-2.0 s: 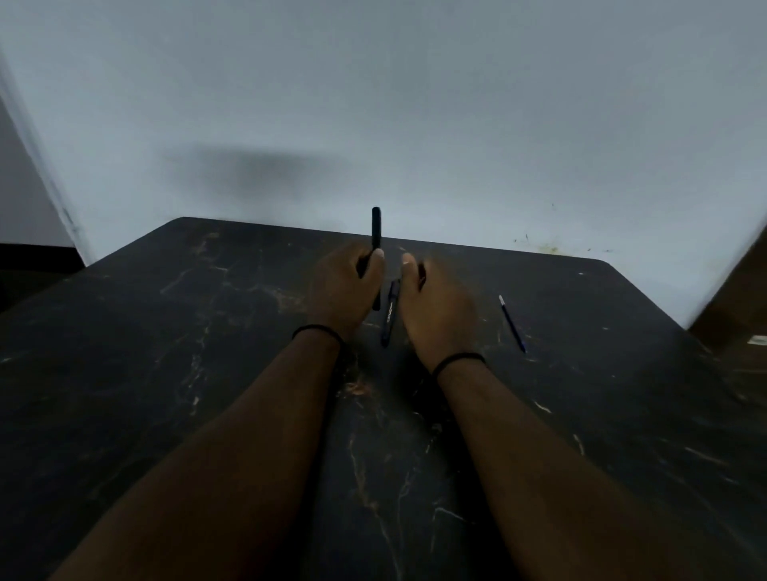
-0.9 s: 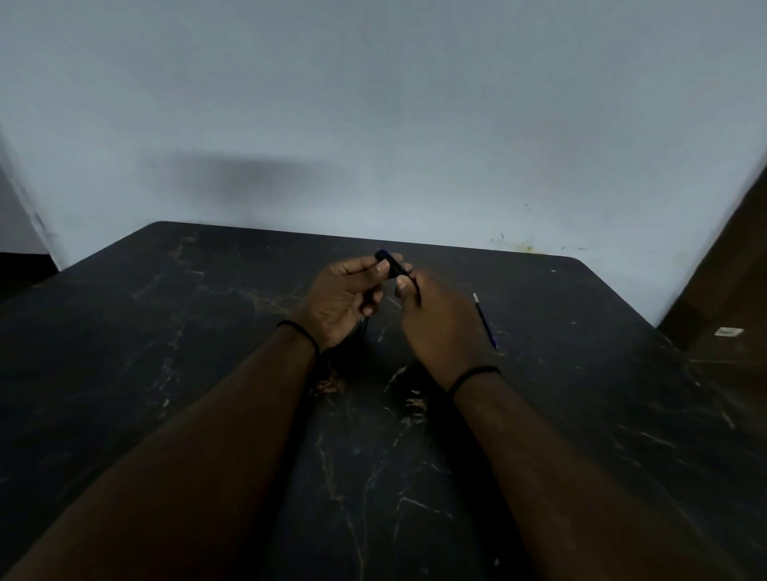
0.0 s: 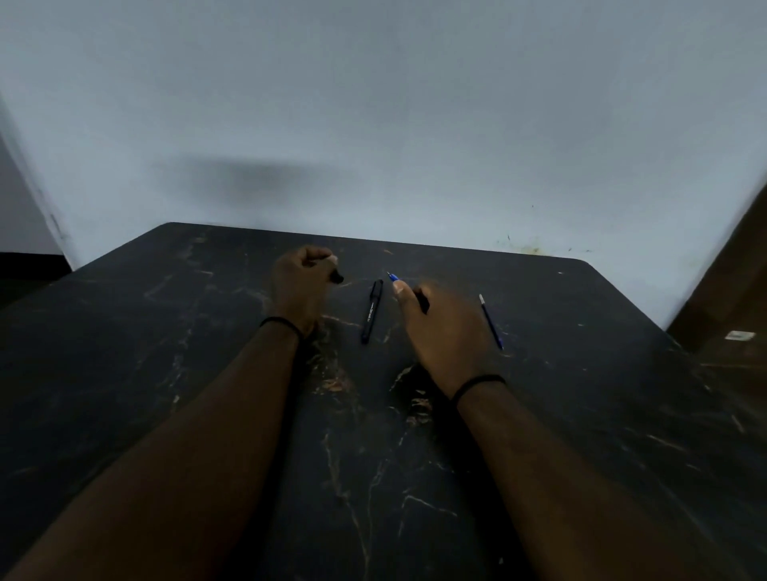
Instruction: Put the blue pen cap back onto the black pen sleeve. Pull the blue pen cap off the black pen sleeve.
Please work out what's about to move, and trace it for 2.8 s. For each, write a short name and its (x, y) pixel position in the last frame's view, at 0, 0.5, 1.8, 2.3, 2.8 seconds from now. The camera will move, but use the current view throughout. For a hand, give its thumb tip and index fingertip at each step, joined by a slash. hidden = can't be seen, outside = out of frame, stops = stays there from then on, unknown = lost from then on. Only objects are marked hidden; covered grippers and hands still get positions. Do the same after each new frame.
black pen barrel: (423, 302) (425, 293) (418, 297) (439, 260) (474, 141)
dark blue pen cap: (334, 276) (337, 311) hidden hidden hidden
blue-tipped black pen grip: (399, 283) (406, 267) (405, 245) (433, 197) (435, 15)
left hand: (331, 259)/(333, 257) (336, 259)/(338, 271) (408, 238)/(430, 237) (434, 187)/(461, 189) (430, 9)/outside
right hand: (402, 279)/(419, 318) (414, 276)/(418, 305) (419, 265)/(405, 292) (441, 227)/(417, 236) (453, 76)/(424, 96)

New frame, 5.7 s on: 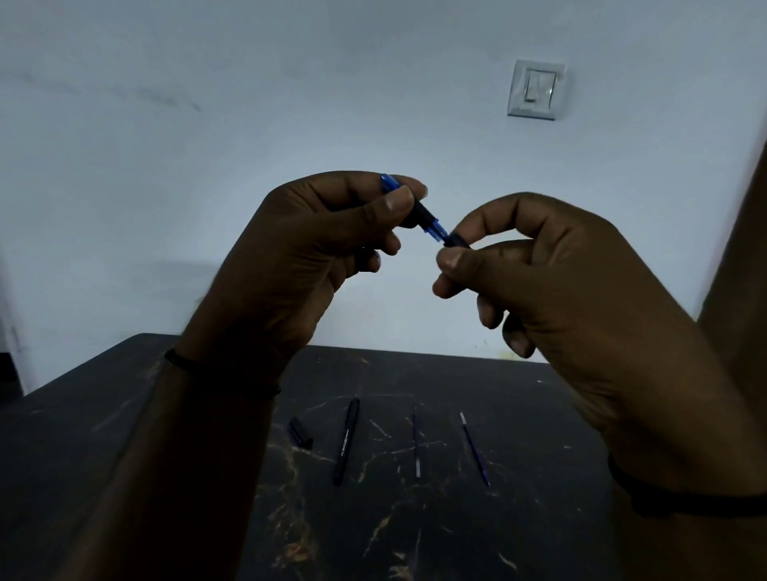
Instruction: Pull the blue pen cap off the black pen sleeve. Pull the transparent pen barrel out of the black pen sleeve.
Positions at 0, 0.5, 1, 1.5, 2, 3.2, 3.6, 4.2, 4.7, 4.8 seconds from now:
black pen barrel: (485, 281) (479, 286) (489, 274) (421, 303) (428, 300) (460, 329) (494, 343) (466, 314) (372, 304) (376, 303)
blue-tipped black pen grip: (413, 207) (335, 244) (296, 262) (311, 409) hidden (338, 430) stops
blue ink refill: hidden hidden (438, 256) (367, 299) (375, 298) (411, 255) (412, 246) (454, 187) (446, 302) (440, 340)
right hand: (446, 246)/(449, 238) (440, 238)/(437, 253) (448, 251)/(446, 267) (378, 289)/(376, 311) (383, 287)/(383, 307) (416, 258)/(399, 279) (438, 281)/(421, 308) (453, 238)/(439, 251) (482, 268)/(453, 264) (475, 290)/(457, 290)

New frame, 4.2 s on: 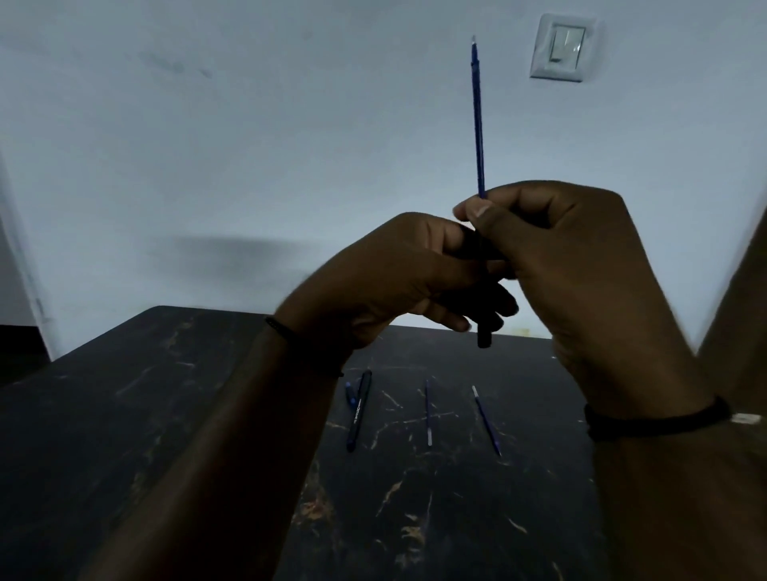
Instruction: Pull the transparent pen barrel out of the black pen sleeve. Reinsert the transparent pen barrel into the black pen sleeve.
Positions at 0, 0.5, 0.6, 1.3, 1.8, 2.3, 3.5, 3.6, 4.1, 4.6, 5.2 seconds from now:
black pen barrel: (484, 278) (385, 272) (390, 271) (420, 284) (428, 296) (424, 293) (419, 291) (420, 293) (404, 293) stops
blue ink refill: (478, 129) (464, 262) (456, 304) (491, 427) (481, 423) (484, 419) hidden hidden (483, 421) stops
blue ink refill: (428, 413) (428, 413) (428, 413) (428, 413) (428, 413) (428, 413) (430, 419) (432, 425) (491, 249) (483, 223) (471, 226)
left hand: (495, 272)/(502, 280) (398, 260)/(398, 268) (402, 258)/(403, 267) (431, 272)/(432, 280) (441, 284)/(443, 291) (438, 282)/(439, 288) (433, 280)/(434, 287) (432, 281)/(435, 288) (414, 289)/(420, 290) (412, 298)/(421, 291) (414, 301)/(424, 293)
right hand: (472, 198)/(457, 211) (502, 232)/(471, 226) (493, 256)/(474, 255) (472, 374)/(482, 383) (465, 393)/(483, 394) (462, 399)/(485, 394) (424, 395)/(438, 402) (420, 401)/(433, 407) (482, 251)/(481, 250) (472, 227)/(473, 221) (463, 233)/(466, 232)

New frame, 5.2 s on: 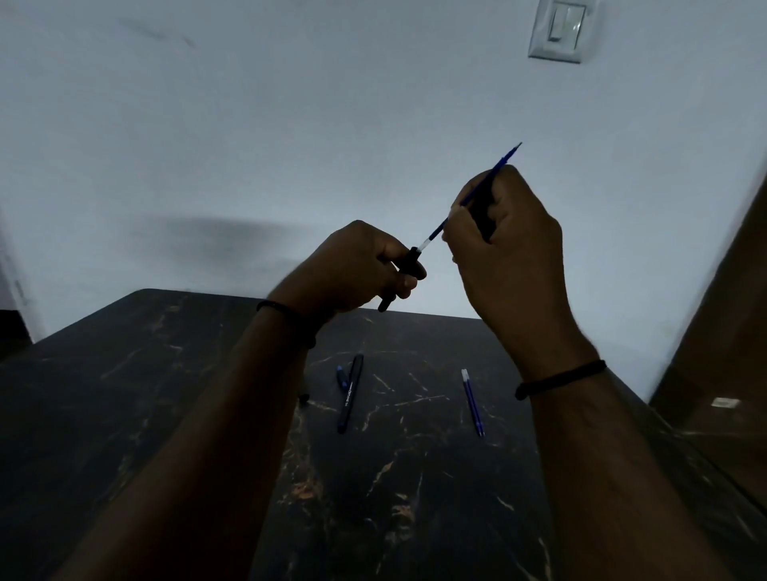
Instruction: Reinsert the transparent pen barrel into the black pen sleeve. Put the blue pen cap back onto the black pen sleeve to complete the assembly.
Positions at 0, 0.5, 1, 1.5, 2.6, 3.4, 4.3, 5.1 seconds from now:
black pen barrel: (399, 279) (414, 270) (425, 276) (412, 300) (426, 263) (432, 251) (456, 225) (455, 225)
blue-tipped black pen grip: (342, 379) (342, 379) (342, 379) (342, 379) (356, 183) (373, 185) (400, 183) (409, 165)
blue ink refill: (469, 198) (424, 227) (426, 229) (403, 253) (399, 230) (405, 221) hidden hidden
left hand: (407, 283)/(418, 276) (413, 271)/(427, 271) (357, 304)/(349, 302) (342, 365)/(317, 359) (348, 164)/(361, 176) (359, 170)/(374, 179) (393, 179)/(401, 179) (409, 169)/(414, 172)
right hand: (458, 212)/(462, 212) (424, 215)/(427, 221) (418, 239)/(424, 247) (396, 264)/(406, 273) (404, 238)/(395, 239) (406, 228)/(403, 227) (420, 199)/(433, 208) (415, 226)/(435, 205)

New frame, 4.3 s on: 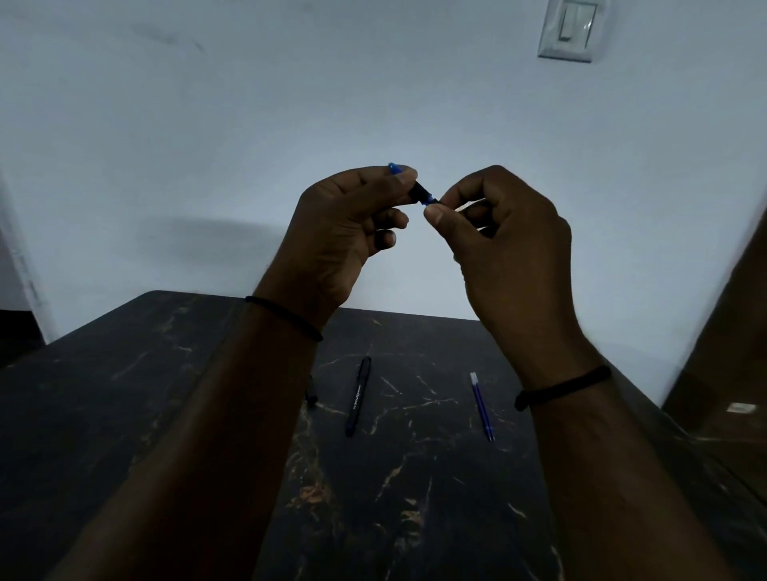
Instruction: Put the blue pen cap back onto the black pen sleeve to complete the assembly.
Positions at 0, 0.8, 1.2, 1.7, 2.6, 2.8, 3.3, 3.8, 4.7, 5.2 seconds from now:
black pen barrel: (467, 228) (466, 227) (452, 211) (460, 217) (457, 219) (458, 222) (465, 218) (446, 221) (449, 223) (437, 270)
blue-tipped black pen grip: (412, 186) (422, 167) (400, 162) (405, 168) (406, 170) (411, 172) (414, 169) (400, 159) (402, 167) (385, 253)
left hand: (403, 181)/(411, 181) (420, 171)/(424, 174) (398, 164)/(408, 165) (402, 170)/(412, 170) (403, 171)/(413, 172) (406, 175)/(418, 173) (409, 173)/(416, 176) (401, 160)/(421, 158) (391, 149)/(424, 157) (336, 364)/(310, 350)
right hand: (431, 202)/(444, 210) (425, 228)/(446, 208) (449, 178)/(439, 193) (424, 201)/(454, 188) (453, 183)/(444, 205) (428, 209)/(447, 199) (449, 198)/(443, 204) (437, 196)/(422, 206) (437, 200)/(418, 222) (408, 261)/(411, 284)

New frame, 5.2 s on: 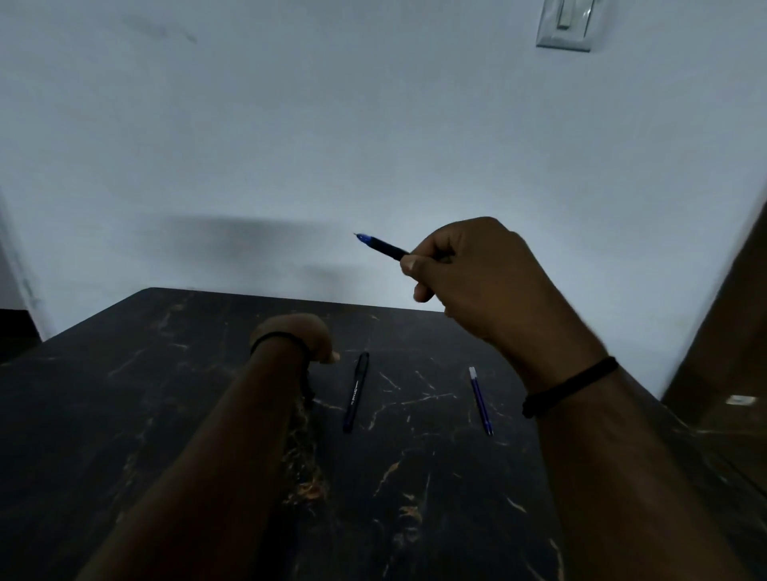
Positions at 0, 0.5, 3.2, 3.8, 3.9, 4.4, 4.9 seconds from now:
black pen barrel: (434, 262) (434, 264) (455, 249) (392, 377) (384, 388) (374, 406) (367, 407)
dark blue pen cap: (307, 386) (310, 362) (403, 153) (382, 328) (376, 358) (368, 370) (360, 373)
left hand: (333, 359)/(307, 346) (310, 352)/(308, 346) (386, 156)/(402, 145) (356, 284)/(357, 304) (353, 305)/(348, 327) (345, 332)/(342, 350) (344, 330)/(342, 349)
right hand: (404, 254)/(408, 276) (403, 257)/(407, 277) (443, 191)/(436, 167) (385, 347)/(394, 356) (382, 372)/(387, 386) (376, 377)/(384, 395) (366, 375)/(375, 393)

